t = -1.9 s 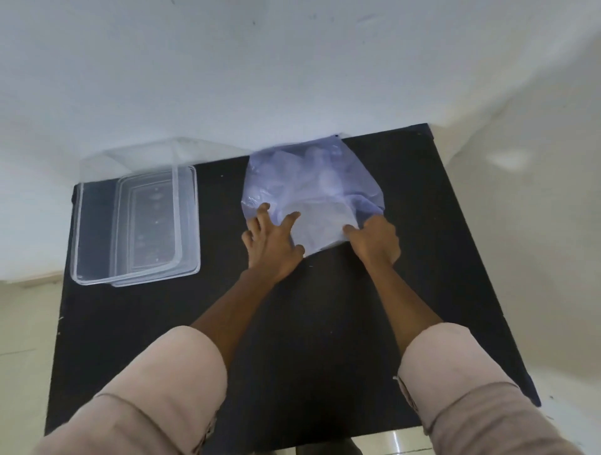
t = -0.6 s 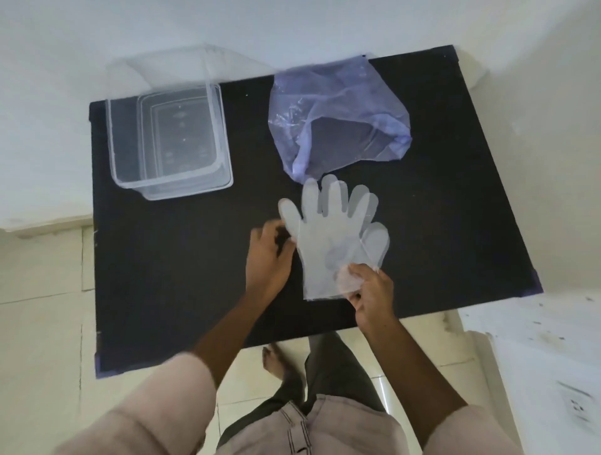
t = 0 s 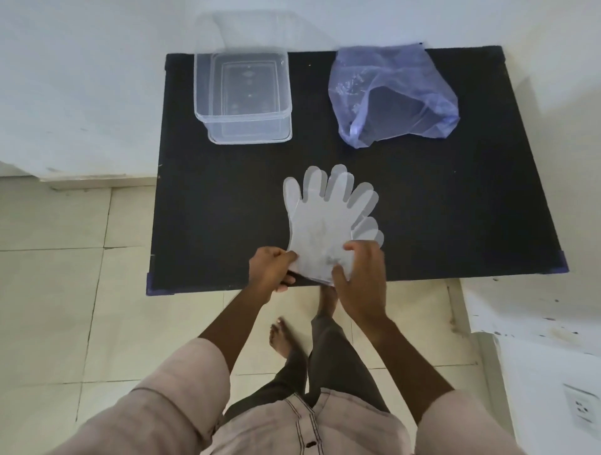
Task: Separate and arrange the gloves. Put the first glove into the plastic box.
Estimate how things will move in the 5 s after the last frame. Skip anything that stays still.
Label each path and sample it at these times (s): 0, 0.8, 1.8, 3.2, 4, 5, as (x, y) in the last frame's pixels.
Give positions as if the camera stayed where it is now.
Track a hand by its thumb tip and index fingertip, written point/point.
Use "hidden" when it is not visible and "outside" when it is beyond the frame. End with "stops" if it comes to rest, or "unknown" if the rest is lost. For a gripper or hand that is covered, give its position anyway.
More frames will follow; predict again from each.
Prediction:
clear disposable plastic glove: (322, 223) (317, 223) (319, 222) (328, 226) (381, 174) (337, 183)
clear disposable plastic glove: (327, 225) (329, 224) (330, 223) (314, 237) (326, 227) (325, 249)
left hand: (294, 254)/(293, 263) (283, 257)/(284, 267) (294, 258)/(298, 263) (314, 290)/(299, 252) (311, 287)/(300, 247) (352, 118)/(353, 124)
right hand: (334, 260)/(346, 247) (301, 273)/(310, 250) (304, 256)/(315, 249) (350, 220)/(355, 226) (420, 134)/(420, 139) (398, 170)/(409, 131)

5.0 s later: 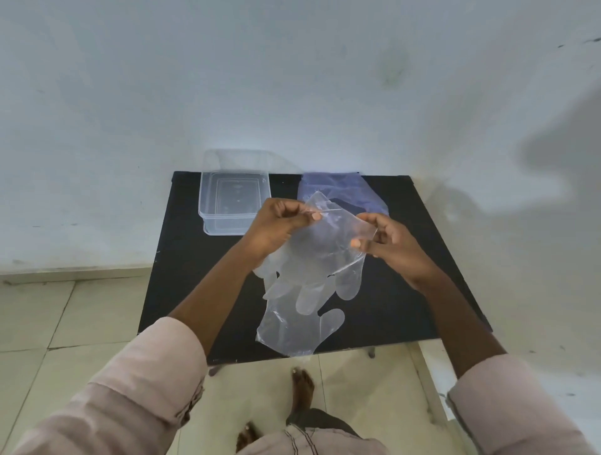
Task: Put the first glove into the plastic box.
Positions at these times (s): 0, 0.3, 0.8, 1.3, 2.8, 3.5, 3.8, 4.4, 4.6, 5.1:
clear disposable plastic glove: (312, 253) (301, 261) (299, 266) (306, 246) (242, 181) (240, 168) (243, 184) (240, 196) (239, 202) (241, 209)
left hand: (319, 214)/(320, 217) (299, 221)/(301, 222) (283, 207)/(287, 213) (289, 192)/(287, 196) (216, 122)/(221, 124) (219, 163)/(221, 169) (223, 175)/(224, 180) (226, 190)/(225, 193) (225, 205)/(226, 205) (223, 218)/(220, 218)
right hand: (349, 244)/(354, 223) (346, 225)/(342, 225) (331, 214)/(328, 216) (330, 186)/(328, 190) (258, 128)/(253, 124) (247, 168)/(246, 170) (243, 178)/(242, 182) (238, 191)/(239, 191) (244, 203)/(239, 201) (255, 215)/(253, 214)

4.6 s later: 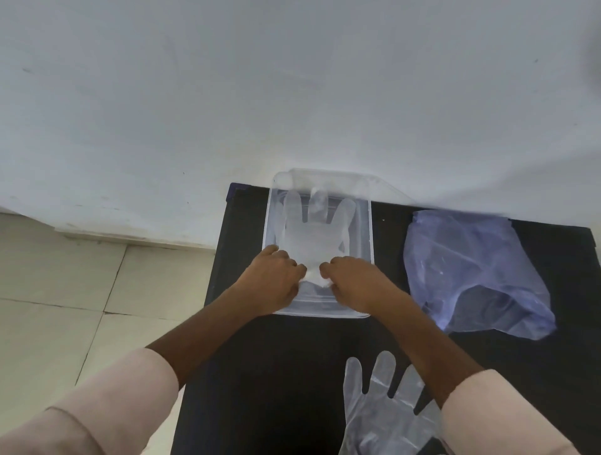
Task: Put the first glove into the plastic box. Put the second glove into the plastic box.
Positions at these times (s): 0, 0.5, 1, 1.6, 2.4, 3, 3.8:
clear disposable plastic glove: (315, 239) (314, 249) (313, 248) (318, 265) stops
clear disposable plastic glove: (385, 424) (385, 424) (385, 424) (385, 424) (365, 395) (370, 394) (391, 388)
left hand: (301, 279)/(301, 269) (296, 299)/(289, 285) (304, 288)/(305, 272) (386, 320)/(393, 313) outside outside outside
right hand: (330, 282)/(321, 270) (343, 297)/(338, 285) (331, 282)/(322, 268) (417, 319)/(406, 310) outside outside outside

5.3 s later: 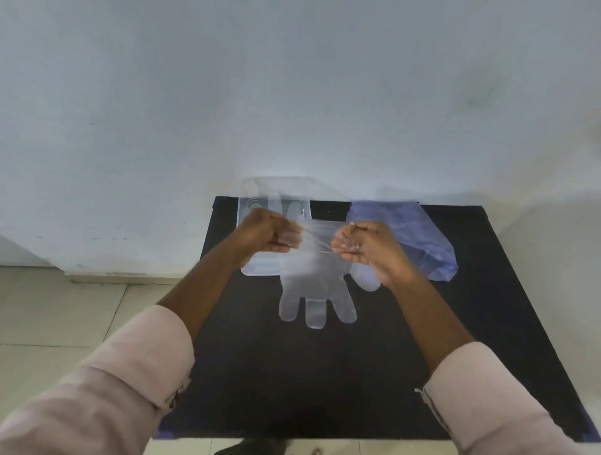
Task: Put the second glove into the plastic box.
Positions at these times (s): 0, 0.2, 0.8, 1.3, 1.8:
clear disposable plastic glove: (315, 267) (289, 229) (260, 127) (270, 191) (272, 209)
left hand: (289, 219)/(295, 227) (269, 177)/(276, 185) (243, 148)/(251, 147) (261, 207)/(264, 214) (270, 234)/(269, 224)
right hand: (343, 224)/(337, 234) (318, 179)/(313, 185) (292, 145)/(284, 146) (285, 206)/(281, 212) (279, 230)/(280, 226)

